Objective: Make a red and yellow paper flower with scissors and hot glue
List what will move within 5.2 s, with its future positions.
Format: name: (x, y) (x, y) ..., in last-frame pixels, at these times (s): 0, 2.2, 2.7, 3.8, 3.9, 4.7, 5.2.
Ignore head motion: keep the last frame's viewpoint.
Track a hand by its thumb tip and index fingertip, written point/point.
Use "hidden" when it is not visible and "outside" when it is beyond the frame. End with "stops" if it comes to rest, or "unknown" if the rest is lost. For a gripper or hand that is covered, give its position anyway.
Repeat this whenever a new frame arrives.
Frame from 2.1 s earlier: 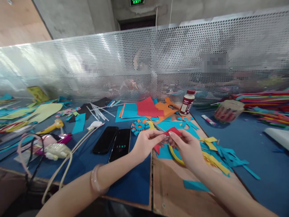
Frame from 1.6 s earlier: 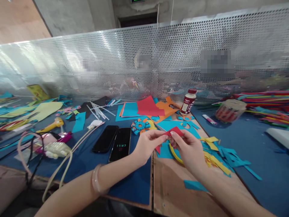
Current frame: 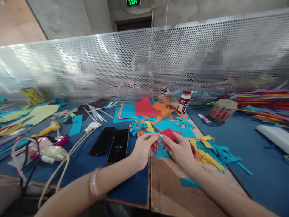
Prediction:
small folded red paper: (168, 134) (180, 152) (213, 195) (150, 120) (150, 120) (152, 120) (152, 120)
scissors with red and yellow handles: (171, 146) (167, 133) (176, 129) (180, 140) (180, 140) (180, 143) (180, 143)
left hand: (159, 134)/(161, 137) (177, 150)/(173, 154) (204, 180)/(200, 179) (150, 117)/(150, 116) (149, 117)/(149, 116) (153, 120)/(151, 120) (154, 121)/(153, 120)
right hand: (163, 136)/(163, 140) (169, 142)/(171, 135) (175, 142)/(177, 128) (177, 145)/(178, 145) (176, 145)/(179, 146) (175, 148)/(178, 149) (175, 148)/(177, 148)

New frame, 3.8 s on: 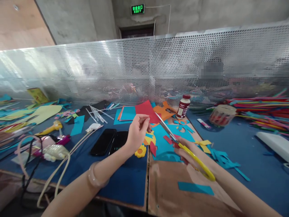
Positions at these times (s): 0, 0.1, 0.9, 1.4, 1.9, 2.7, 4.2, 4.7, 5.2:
left hand: (149, 119)/(149, 118) (149, 119)/(148, 118) (152, 123)/(151, 122) (153, 124)/(152, 123) (156, 126)/(152, 122) stops
right hand: (174, 148)/(176, 148) (174, 148)/(177, 149) (173, 150)/(176, 152) (173, 150)/(175, 151) (174, 151)/(175, 152) (174, 151)/(176, 154) (174, 150)/(178, 155) (176, 151)/(177, 156) (176, 150)/(175, 154)

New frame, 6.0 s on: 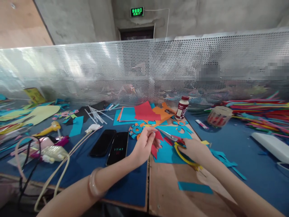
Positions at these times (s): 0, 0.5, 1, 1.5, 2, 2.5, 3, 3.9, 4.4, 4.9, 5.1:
small folded red paper: (158, 135) (164, 143) (163, 146) (162, 142) (163, 145) (162, 145) (162, 143) (165, 148) (167, 148) (168, 147) (167, 144)
scissors with red and yellow handles: (177, 142) (174, 136) stops
left hand: (155, 133)/(157, 132) (160, 141)/(163, 139) (162, 143)/(164, 134) (161, 139)/(161, 143) (163, 142)/(162, 145) (162, 142)/(162, 144) (161, 141)/(161, 142) (167, 147)/(169, 145) (167, 147)/(166, 145) stops
right hand: (178, 145)/(185, 146) (169, 139)/(167, 143) (166, 145)/(168, 150) (166, 145)/(165, 142) (167, 146)/(164, 143) (168, 146)/(163, 143) (168, 144)/(166, 144) (171, 150)/(168, 151) (171, 146)/(170, 148) stops

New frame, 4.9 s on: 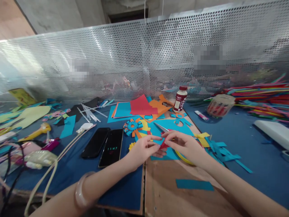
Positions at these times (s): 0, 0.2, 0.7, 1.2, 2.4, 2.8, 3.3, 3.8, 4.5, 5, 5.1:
left hand: (163, 145)/(163, 140) (162, 145)/(161, 140) (162, 146)/(161, 145) (162, 146)/(161, 145) (161, 144)/(162, 147) (163, 146)/(162, 148) (162, 145)/(163, 149) (162, 146)/(162, 148) (162, 145)/(162, 147) (161, 142)/(164, 147) (161, 143)/(164, 148)
right hand: (167, 141)/(168, 144) (167, 141)/(167, 143) (166, 140)/(166, 142) (165, 140)/(166, 138) (164, 138)/(163, 141) (164, 139)/(163, 141) (164, 139)/(163, 141) (165, 138)/(164, 140) (163, 141)/(162, 144) stops

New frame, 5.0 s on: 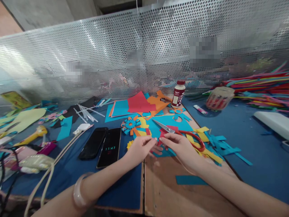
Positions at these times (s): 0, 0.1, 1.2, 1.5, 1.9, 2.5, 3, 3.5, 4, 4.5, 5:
left hand: (159, 140)/(162, 145) (159, 140)/(163, 145) (161, 144)/(159, 147) (163, 146)/(161, 146) (162, 144)/(161, 147) (163, 146)/(162, 150) (161, 142)/(158, 146) (162, 145)/(159, 148) (161, 145)/(159, 139) (158, 144)/(161, 141) (163, 146)/(161, 142)
right hand: (161, 138)/(161, 142) (161, 138)/(161, 142) (163, 136)/(164, 141) (163, 137)/(163, 141) (161, 138)/(162, 142) (162, 141)/(165, 147) (166, 134)/(163, 135) (165, 144)/(159, 140) (165, 144)/(160, 144) (163, 143)/(158, 131) (164, 142)/(159, 132)

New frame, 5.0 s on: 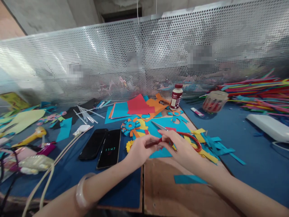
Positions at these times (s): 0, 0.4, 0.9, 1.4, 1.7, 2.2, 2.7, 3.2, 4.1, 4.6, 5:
small folded red paper: (160, 142) (161, 139) (159, 138) (161, 137) (161, 137) (162, 136) (162, 135) (161, 136) (160, 138) (158, 141) (157, 140)
left hand: (162, 146)/(160, 142) (161, 144)/(161, 140) (160, 141)/(159, 139) (160, 142)/(160, 141) (160, 142)/(160, 140) (161, 142)/(163, 147) (160, 139)/(162, 145) (161, 143)/(160, 146) (161, 142)/(162, 146) (158, 140)/(157, 132) (156, 137)/(155, 135)
right hand: (163, 143)/(158, 133) (163, 138)/(160, 131) (161, 138)/(160, 137) (163, 135)/(162, 136) (162, 135)/(161, 136) (163, 134)/(163, 135) (164, 133)/(163, 134) (163, 134)/(163, 135) (161, 136)/(161, 135) (163, 141)/(160, 139) (159, 144)/(159, 138)

